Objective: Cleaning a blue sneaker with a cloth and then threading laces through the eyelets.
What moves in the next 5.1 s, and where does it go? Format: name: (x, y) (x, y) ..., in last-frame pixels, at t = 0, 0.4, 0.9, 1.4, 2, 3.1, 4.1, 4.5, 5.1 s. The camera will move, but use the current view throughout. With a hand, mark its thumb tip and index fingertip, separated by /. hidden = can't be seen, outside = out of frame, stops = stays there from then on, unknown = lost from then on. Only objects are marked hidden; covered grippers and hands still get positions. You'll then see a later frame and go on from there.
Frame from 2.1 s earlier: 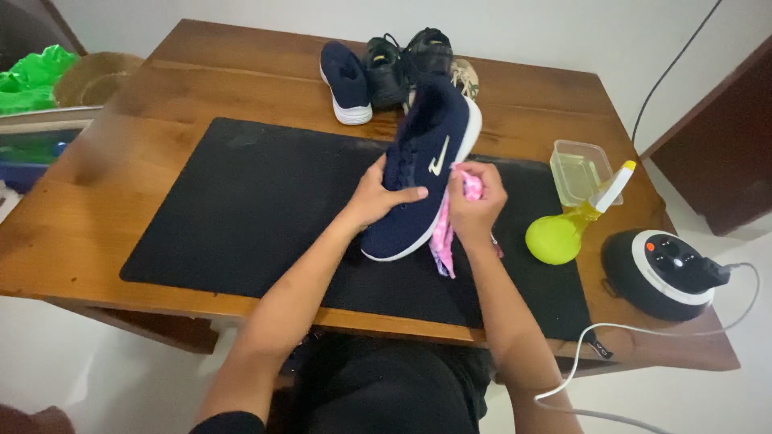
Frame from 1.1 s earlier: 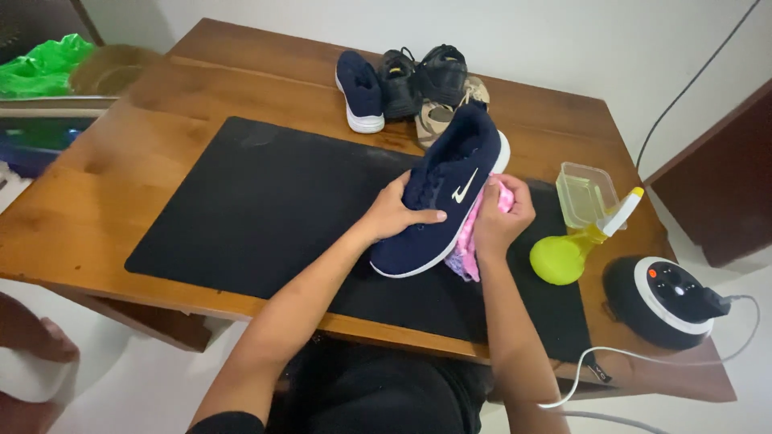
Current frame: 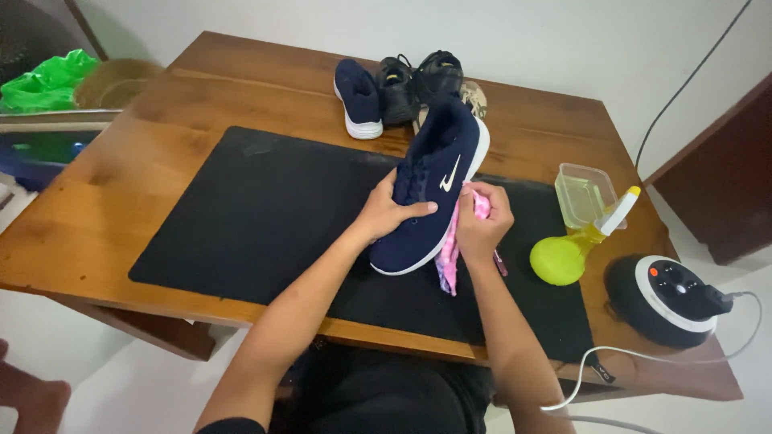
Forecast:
navy blue sneaker with white sole: (433, 184) (436, 189) (437, 189) (415, 170) (387, 158) (456, 218) (424, 180) (449, 206) (401, 164)
pink and purple cloth: (458, 233) (462, 231) (464, 231) (439, 241) (409, 251) (497, 224) (446, 220) (501, 199) (438, 224)
left hand: (439, 206)/(418, 172) (440, 212)/(420, 175) (440, 212)/(420, 176) (425, 190)/(402, 163) (398, 162)/(378, 157) (456, 241)/(443, 204) (431, 195)/(416, 179) (449, 228)/(439, 196) (413, 174)/(395, 166)
right hand: (465, 189)/(466, 187) (472, 191)/(473, 188) (475, 186)/(477, 185) (439, 200)/(439, 201) (399, 227)/(400, 228) (527, 179)/(528, 178) (453, 188)/(452, 175) (508, 176)/(516, 169) (429, 199)/(429, 189)

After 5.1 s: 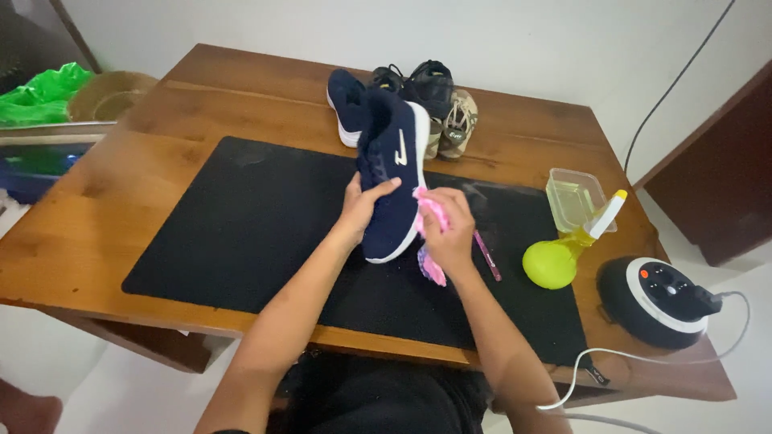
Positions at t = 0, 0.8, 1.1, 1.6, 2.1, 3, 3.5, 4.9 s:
navy blue sneaker with white sole: (393, 171) (385, 171) (413, 185) (393, 174) (391, 174) (389, 174) (409, 180) (343, 151)
pink and purple cloth: (431, 229) (424, 236) (447, 228) (427, 237) (408, 239) (395, 249) (435, 232) (432, 241)
left hand: (405, 181)/(388, 173) (397, 172)/(376, 167) (422, 195)/(408, 184) (401, 180)/(386, 177) (397, 175)/(390, 175) (398, 170)/(393, 171) (424, 193)/(401, 174) (362, 152)/(328, 161)
right hand: (421, 204)/(421, 195) (410, 213)/(410, 213) (446, 190)/(447, 191) (417, 210)/(418, 211) (399, 229)/(400, 231) (391, 241)/(389, 249) (441, 191)/(442, 194) (415, 207)/(420, 205)

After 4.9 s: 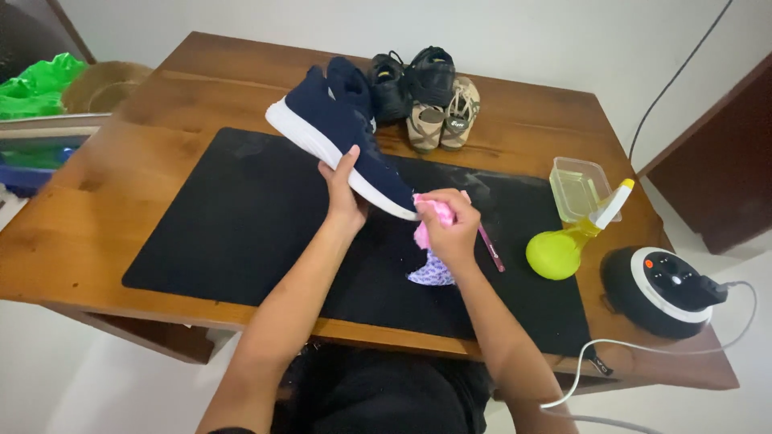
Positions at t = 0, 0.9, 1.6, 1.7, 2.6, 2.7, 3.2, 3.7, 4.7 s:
navy blue sneaker with white sole: (340, 142) (328, 137) (361, 141) (357, 141) (347, 139) (355, 144) (354, 145) (376, 145) (404, 202)
pink and purple cloth: (432, 234) (429, 230) (419, 232) (423, 230) (428, 229) (429, 230) (427, 229) (424, 230) (446, 228)
left hand: (360, 143)/(326, 153) (361, 140)/(311, 148) (386, 163)/(344, 155) (389, 157)/(340, 145) (384, 156)/(326, 145) (393, 163)/(341, 150) (395, 168)/(336, 154) (415, 182)/(350, 158) (413, 171)/(396, 176)
right hand: (414, 200)/(419, 197) (415, 203)/(421, 204) (402, 207)/(407, 212) (405, 204)/(410, 207) (414, 201)/(415, 207) (413, 202)/(416, 209) (412, 201)/(414, 209) (410, 202)/(411, 210) (442, 183)/(451, 188)

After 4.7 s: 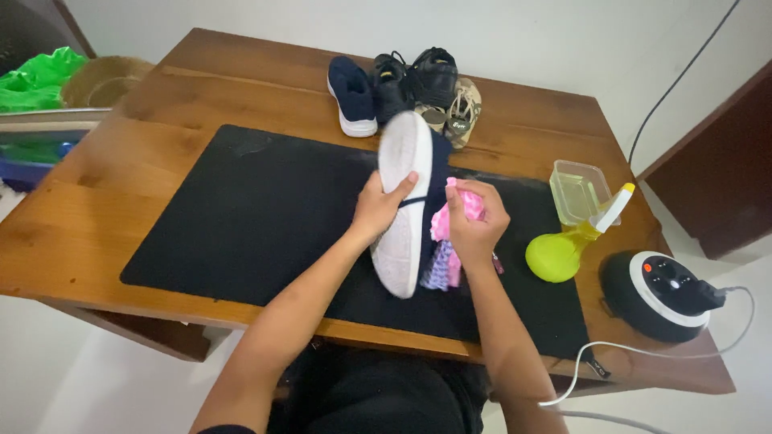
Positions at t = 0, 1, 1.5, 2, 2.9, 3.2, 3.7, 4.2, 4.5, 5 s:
navy blue sneaker with white sole: (408, 203) (406, 220) (407, 221) stops
left hand: (417, 172)/(399, 177) (421, 181)/(399, 196) (423, 185)/(400, 200) (422, 185)/(398, 201) (430, 192)/(400, 200) (441, 207)/(401, 197) stops
right hand: (447, 185)/(455, 189) (430, 201)/(433, 200) (428, 202)/(429, 202) (429, 203)/(432, 195) (455, 187)/(462, 181) (459, 183)/(467, 181) (449, 191)/(456, 187) (455, 185)/(459, 186) (449, 189)/(451, 189) (453, 192)/(457, 195)

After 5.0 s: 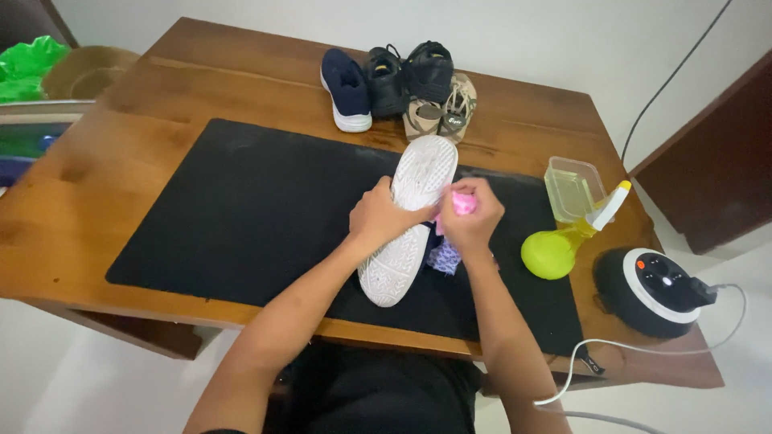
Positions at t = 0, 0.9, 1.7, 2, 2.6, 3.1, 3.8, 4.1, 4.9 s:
navy blue sneaker with white sole: (408, 221) (406, 218) (411, 220) (424, 209) (419, 184) (408, 174) (393, 169) stops
pink and purple cloth: (452, 222) (451, 222) (454, 218) (464, 215) (462, 231) (458, 230) (470, 239) (460, 241) (462, 237)
left hand: (440, 209)/(395, 190) (434, 207)/(402, 189) (441, 209)/(408, 189) (453, 214)/(408, 169) (425, 225)/(412, 159) (425, 207)/(410, 158) (416, 195)/(411, 168) (412, 190)/(414, 178) (412, 190)/(395, 171)
right hand: (450, 188)/(454, 191) (445, 187)/(451, 185) (458, 179)/(465, 180) (482, 165)/(494, 166) (485, 169)/(487, 176) (460, 193)/(469, 192) (455, 208)/(464, 205) (451, 212)/(465, 215) (459, 202)/(467, 203)

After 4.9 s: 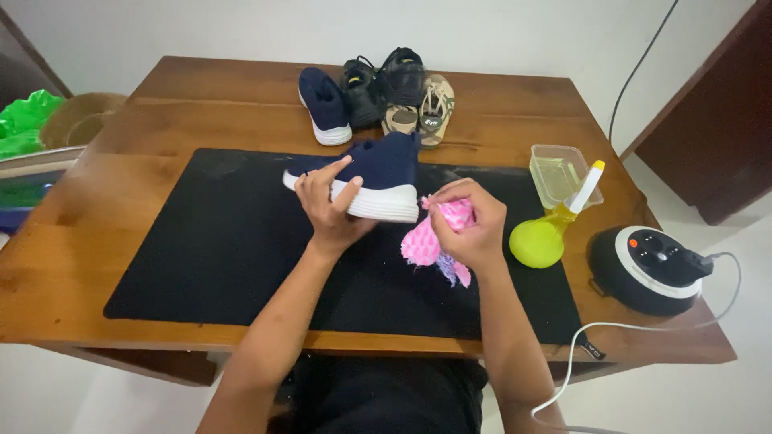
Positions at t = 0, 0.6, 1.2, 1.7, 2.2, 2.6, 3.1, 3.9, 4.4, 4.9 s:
pink and purple cloth: (435, 237) (442, 245) (427, 238) (422, 240) (417, 243) (435, 239) (425, 244) (423, 242) (429, 239) (431, 238)
left hand: (386, 196)/(362, 180) (397, 204)/(392, 183) (386, 191)/(395, 181) (381, 191)/(397, 181) (392, 201)/(407, 191) (385, 193)/(397, 180) (387, 196)/(402, 185) (390, 196)/(403, 183) (387, 195)/(398, 182) (382, 200)/(389, 176)
right hand: (428, 204)/(437, 203) (418, 211)/(429, 209) (416, 209)/(417, 214) (411, 208)/(409, 212) (401, 210)/(402, 218) (419, 206)/(426, 212) (410, 208)/(420, 222) (409, 207)/(431, 225) (414, 205)/(433, 219) (419, 202)/(434, 212)

